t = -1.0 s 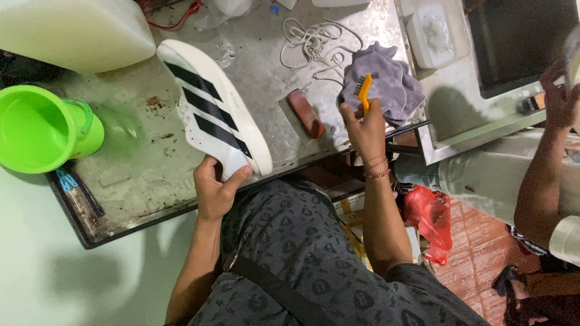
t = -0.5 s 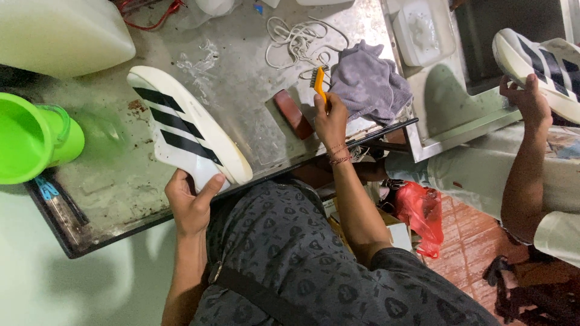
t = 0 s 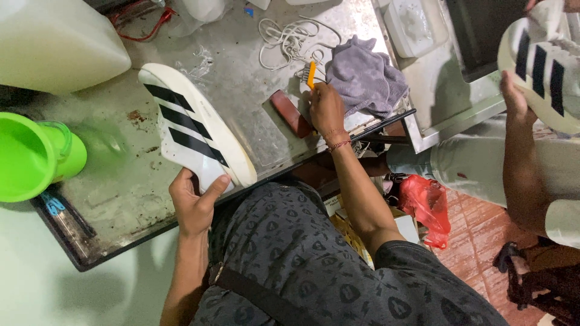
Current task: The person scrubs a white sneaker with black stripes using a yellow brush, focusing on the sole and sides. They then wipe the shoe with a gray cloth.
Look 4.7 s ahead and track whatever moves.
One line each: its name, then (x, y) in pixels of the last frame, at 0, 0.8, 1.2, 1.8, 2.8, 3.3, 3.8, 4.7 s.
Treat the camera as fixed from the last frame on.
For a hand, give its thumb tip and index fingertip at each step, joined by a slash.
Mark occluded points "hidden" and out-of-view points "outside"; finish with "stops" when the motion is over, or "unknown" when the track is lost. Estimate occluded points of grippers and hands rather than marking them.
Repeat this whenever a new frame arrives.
white sneaker with black stripes: (197, 128) (195, 121) (192, 123) (201, 125) (239, 110) (216, 112) (221, 115) (157, 112)
yellow brush with black grip: (311, 81) (313, 97) stops
gray cloth: (365, 78) (355, 79) (357, 80) (362, 83) (370, 122) (283, 83) (284, 56) (216, 170)
left hand: (229, 173)/(216, 173) (228, 169)/(218, 167) (226, 171)/(215, 169) (232, 173)/(221, 170) (276, 184)/(256, 169) (253, 214)/(230, 203) (248, 222)/(226, 210) (215, 191)/(184, 197)
right hand: (313, 92)/(313, 90) (364, 70)/(362, 72) (376, 92)/(397, 72) (349, 112)/(350, 97) (428, 73)/(417, 78) (335, 3)/(328, 18) (257, 26)/(251, 22) (248, 148)/(223, 153)

